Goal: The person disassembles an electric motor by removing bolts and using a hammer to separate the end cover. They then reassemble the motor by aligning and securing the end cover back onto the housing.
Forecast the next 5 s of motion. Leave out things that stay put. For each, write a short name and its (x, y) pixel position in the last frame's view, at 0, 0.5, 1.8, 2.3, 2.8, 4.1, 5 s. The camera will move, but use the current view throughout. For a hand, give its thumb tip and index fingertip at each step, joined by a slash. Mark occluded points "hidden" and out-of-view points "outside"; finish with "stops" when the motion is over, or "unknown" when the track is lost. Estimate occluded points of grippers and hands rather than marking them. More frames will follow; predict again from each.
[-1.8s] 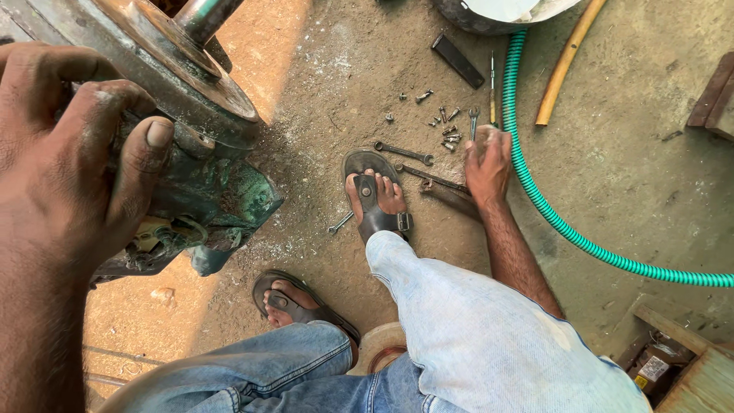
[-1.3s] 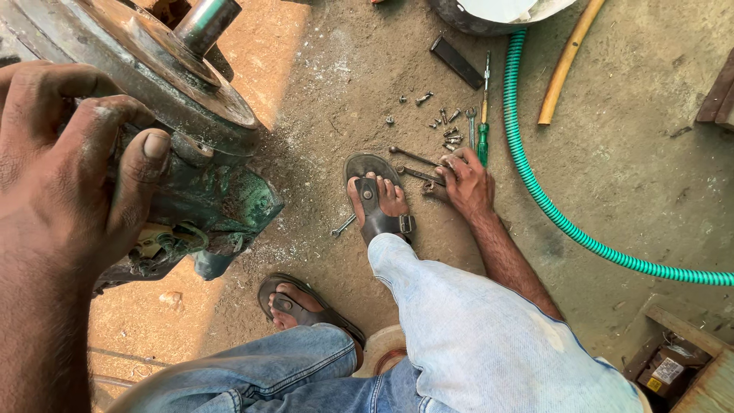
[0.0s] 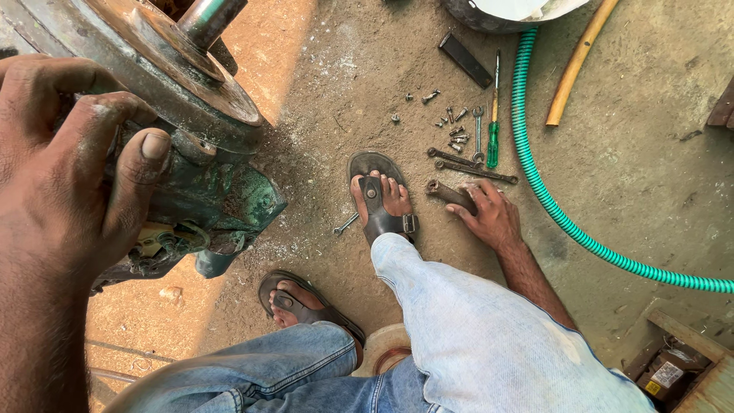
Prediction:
green finned electric motor: (158, 138) (159, 136) (151, 185) (142, 172) (138, 163) (81, 166) (100, 168)
rusty tubular socket wrench: (461, 201) (494, 191) (522, 202) stops
left hand: (160, 146)/(132, 127) (157, 145)/(132, 128) (172, 163)/(156, 139) unknown
right hand: (453, 207)/(469, 188) (489, 197)/(502, 191) (496, 185)/(515, 174) (545, 214)/(559, 203) (550, 199)/(565, 186) (501, 225)/(526, 200) (490, 225)/(529, 192)

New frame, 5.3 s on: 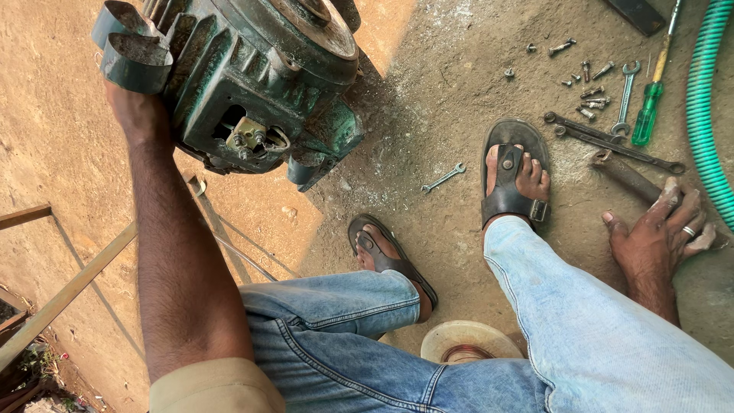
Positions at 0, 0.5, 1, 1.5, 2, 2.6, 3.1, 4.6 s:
green finned electric motor: (252, 78) (259, 83) (275, 86) (268, 97) (276, 95) (277, 99) (274, 111) (276, 132)
silver open-ended wrench: (626, 99) (626, 99) (626, 99) hidden hidden hidden hidden (607, 93)
left hand: (140, 66)/(141, 55) (133, 58)/(142, 46) (155, 49)/(162, 53) (188, 77)/(179, 62) (206, 76)/(193, 70) (225, 82)/(212, 75) (223, 100)/(199, 86) (208, 98)/(168, 55)
right hand: (605, 220)/(675, 191) (605, 187)/(651, 156) (329, 86)/(318, 13) (241, 57)/(271, 28) (247, 39)/(277, 24) (271, 53)/(290, 49) (309, 109)/(306, 57) (597, 128)/(621, 124)

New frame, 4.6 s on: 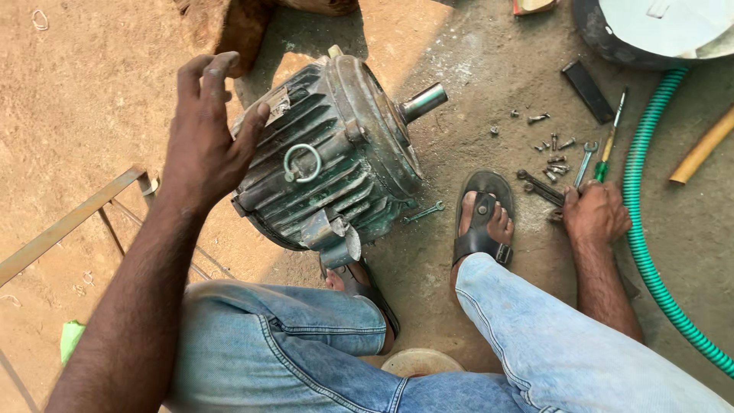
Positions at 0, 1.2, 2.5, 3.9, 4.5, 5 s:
green finned electric motor: (327, 155) (307, 151) (303, 144) (309, 147) (305, 146) (299, 145)
silver open-ended wrench: (584, 166) hidden (383, 70) (318, 41) (336, 81) (349, 110)
left hand: (265, 108)/(231, 54) (362, 156)/(333, 62) (363, 151)/(326, 50) (363, 151)/(338, 62) (358, 149)/(350, 80) (351, 144)/(346, 76)
right hand: (566, 190)/(583, 191) (324, 50)/(357, 56) (388, 86)/(395, 73) (317, 49)/(333, 66) (307, 28)/(331, 65) (319, 85)/(348, 108)

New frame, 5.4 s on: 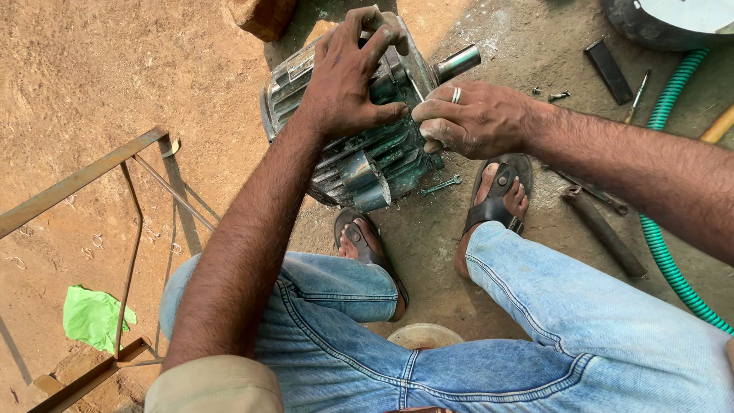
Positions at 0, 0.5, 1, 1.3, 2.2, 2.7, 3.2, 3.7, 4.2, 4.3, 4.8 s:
silver open-ended wrench: (420, 99) (412, 44) (454, 18) (428, 118) (447, 66) (458, 38) (445, 37) (433, 37) (439, 65) (438, 65) (442, 71)
left hand: (401, 113)/(402, 40) (403, 115)/(388, 21) (409, 114)/(385, 18) (411, 110)/(391, 19) (408, 112)/(387, 3) (410, 115)/(390, 16) (409, 115)/(388, 7) (412, 114)/(394, 17) stops
right hand: (431, 145)/(437, 129) (417, 32)/(421, 29) (430, 33)/(427, 53) (427, 164)/(432, 149) (400, 7)/(409, 45) (439, 63)/(443, 73) (399, 24)/(410, 55) (420, 62)/(427, 56) (428, 78)/(433, 61) stops

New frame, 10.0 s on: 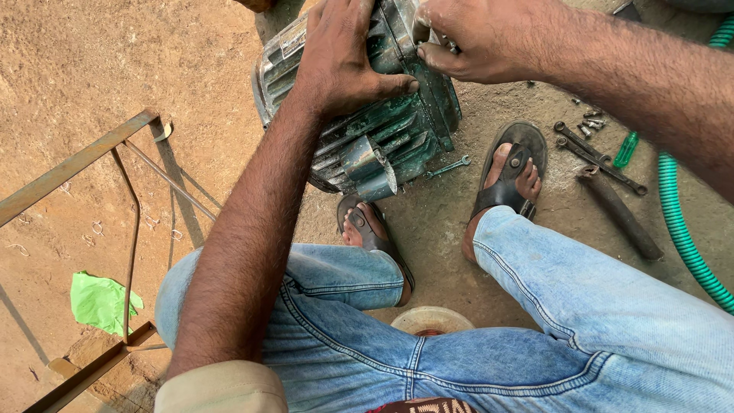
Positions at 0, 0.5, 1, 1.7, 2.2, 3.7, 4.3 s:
small steel bolt: hidden hidden hidden hidden hidden (617, 128) (600, 143)
right hand: (432, 54)/(430, 27) (434, 53)/(432, 25) (433, 52)/(433, 22) (436, 55)/(439, 22) (437, 58)/(438, 26) (635, 132)/(642, 114) (635, 151)/(645, 133)

